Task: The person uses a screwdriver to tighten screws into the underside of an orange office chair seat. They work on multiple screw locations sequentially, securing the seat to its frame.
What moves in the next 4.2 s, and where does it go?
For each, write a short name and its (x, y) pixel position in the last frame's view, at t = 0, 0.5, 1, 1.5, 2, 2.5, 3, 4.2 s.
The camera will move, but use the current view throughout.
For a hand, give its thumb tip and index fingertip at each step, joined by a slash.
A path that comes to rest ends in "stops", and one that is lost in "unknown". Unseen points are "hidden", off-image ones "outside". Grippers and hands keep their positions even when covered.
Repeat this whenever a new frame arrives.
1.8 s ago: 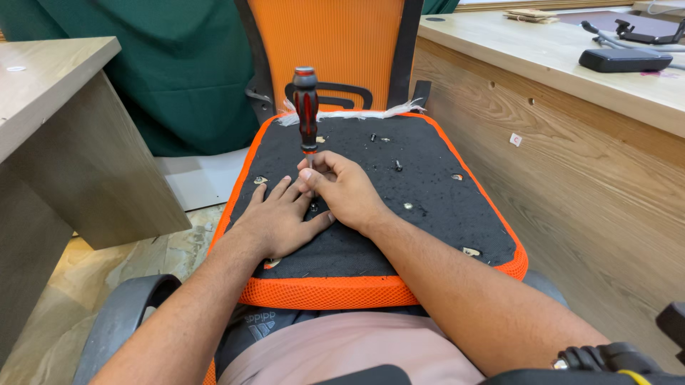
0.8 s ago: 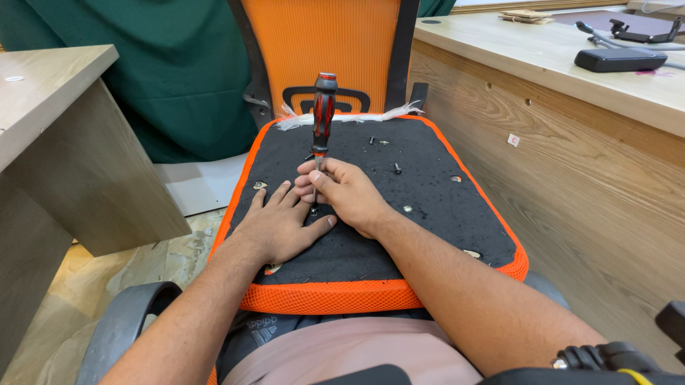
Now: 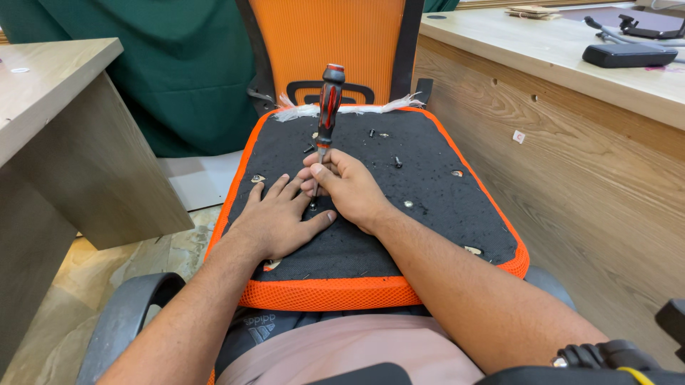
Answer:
red and black screwdriver: (325, 132) (322, 130) (314, 132) (312, 135) (314, 139) (307, 142) (310, 144) (314, 142)
right hand: (316, 165)/(307, 164) (311, 165)/(306, 167) (308, 172)/(306, 170) (308, 174)/(299, 172) (309, 175)/(307, 174) (305, 180)/(309, 178) (305, 182)/(304, 180) (310, 182)/(310, 180)

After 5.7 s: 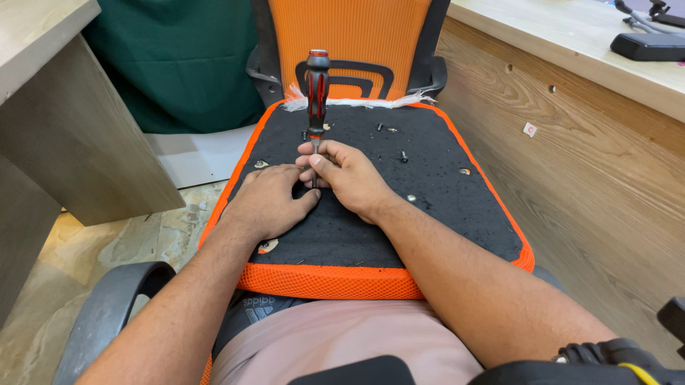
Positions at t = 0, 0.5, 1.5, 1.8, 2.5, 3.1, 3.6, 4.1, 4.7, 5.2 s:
red and black screwdriver: (316, 119) (311, 121) (314, 121) (305, 121) (317, 116) (322, 117) (327, 118) (337, 120) (342, 122) (455, 120)
left hand: (313, 195)/(302, 179) (294, 185)/(290, 168) (296, 183)/(290, 169) (314, 189)/(309, 188) (322, 196)/(311, 189) (320, 195)/(310, 189) (319, 195)/(310, 192) (321, 195)/(311, 189) (320, 196)/(311, 192) (324, 193)/(326, 187)
right hand: (314, 158)/(302, 154) (310, 162)/(305, 159) (312, 159)/(305, 157) (310, 164)/(306, 158) (313, 127)/(303, 122) (315, 132)/(309, 115) (319, 131)/(312, 113) (329, 133)/(325, 113) (331, 135)/(330, 117) (451, 121)/(445, 119)

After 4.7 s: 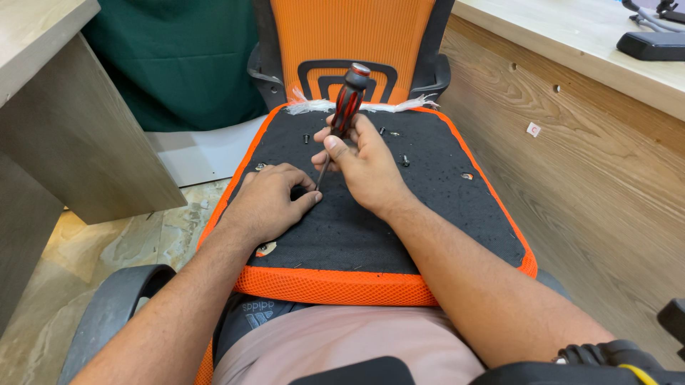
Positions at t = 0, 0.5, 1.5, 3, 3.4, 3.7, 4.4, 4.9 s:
red and black screwdriver: (340, 124) (456, 122) (448, 111) (407, 114) (394, 113) (391, 115) (388, 115) (385, 113)
orange-edged black chair seat: (368, 194) (364, 191) (345, 181) (325, 184) stops
left hand: (319, 199)/(310, 195) (323, 196)/(325, 189) (411, 194)/(399, 181) (381, 194)/(366, 186) (386, 193)/(362, 173) (380, 196)/(345, 167) (359, 186)/(348, 165) (360, 184)/(348, 164)
right hand: (329, 137)/(328, 120) (451, 123)/(446, 120) (442, 115)/(439, 110) (404, 126)/(384, 124) (379, 156)/(373, 156) (375, 162)/(366, 157) (378, 160)/(373, 157) (382, 152)/(371, 149)

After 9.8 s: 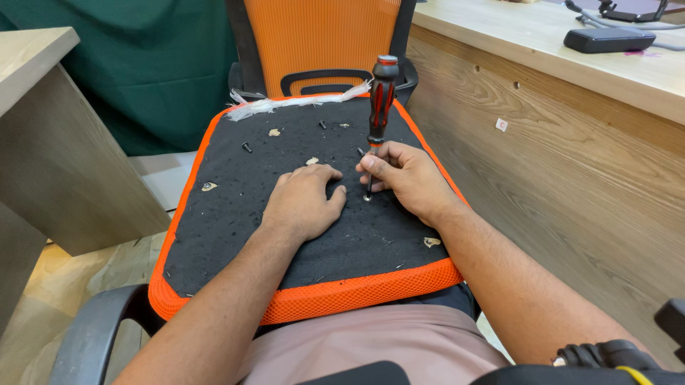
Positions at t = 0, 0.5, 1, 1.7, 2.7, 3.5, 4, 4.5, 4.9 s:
red and black screwdriver: (377, 125) (382, 123) (374, 128) (368, 125) (372, 126) (370, 123) (370, 124) (360, 126) (355, 127)

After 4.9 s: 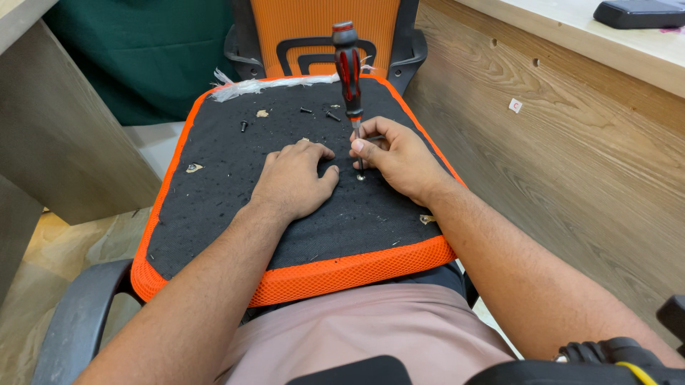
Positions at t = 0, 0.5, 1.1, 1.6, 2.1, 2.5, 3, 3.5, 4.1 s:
red and black screwdriver: (353, 102) (356, 98) (359, 102) (360, 101) (380, 98) (376, 98) (393, 89) (411, 89) (398, 117)
orange-edged black chair seat: (304, 172) (303, 172) (304, 170) (308, 169) (310, 168) (311, 169) (312, 170) (320, 179) (310, 175)
left hand: (333, 173)/(327, 159) (333, 172)/(326, 158) (333, 171)/(327, 158) (338, 170)/(332, 156) (337, 170)/(332, 156) (340, 171)/(333, 157) (333, 161)/(326, 135) (228, 165)/(185, 157) (217, 155)/(178, 148)
right hand: (356, 142)/(353, 140) (356, 143)/(352, 138) (351, 143)/(361, 146) (356, 142)/(359, 143) (362, 139)/(356, 140) (364, 136)/(365, 141) (377, 122)/(375, 127) (396, 118)/(400, 130) (403, 138)/(406, 154)

